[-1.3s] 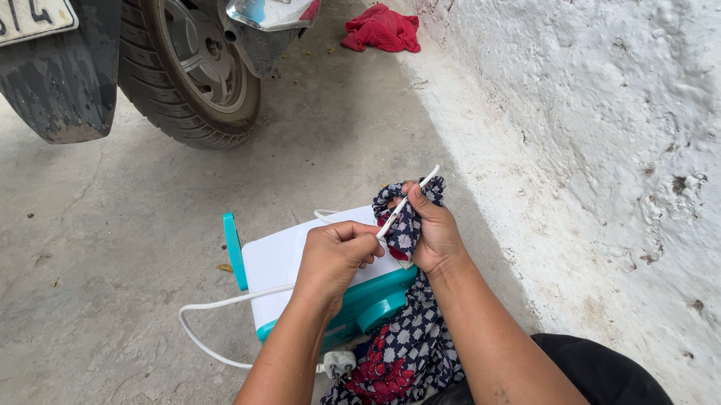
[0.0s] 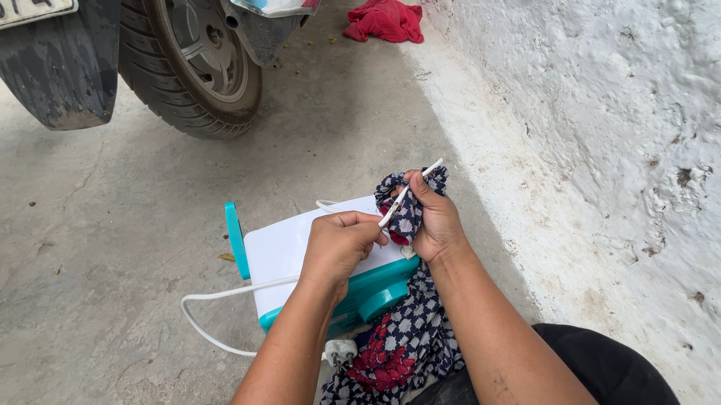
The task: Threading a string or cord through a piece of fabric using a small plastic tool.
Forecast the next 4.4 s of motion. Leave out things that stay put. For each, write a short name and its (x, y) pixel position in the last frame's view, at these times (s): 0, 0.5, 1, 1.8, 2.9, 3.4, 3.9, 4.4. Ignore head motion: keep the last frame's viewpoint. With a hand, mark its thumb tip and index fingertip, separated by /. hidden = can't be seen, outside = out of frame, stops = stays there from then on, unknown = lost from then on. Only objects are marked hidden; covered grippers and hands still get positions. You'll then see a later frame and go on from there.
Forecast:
navy floral patterned cloth: (406, 215) (405, 214) (405, 213) (404, 212) (404, 214) (405, 216) (405, 218) (393, 227)
left hand: (379, 232)/(386, 227) (379, 232)/(387, 225) (378, 233)/(387, 226) (376, 230)/(389, 220) (373, 220)/(386, 223) (370, 220)/(385, 222) (382, 215)/(388, 228) (370, 220)/(376, 227)
right hand: (417, 173)/(410, 177) (419, 173)/(408, 177) (417, 173)/(409, 176) (418, 172)/(408, 175) (415, 173)/(408, 176) (415, 174)/(406, 176) (411, 180)/(407, 178) (379, 197)/(384, 189)

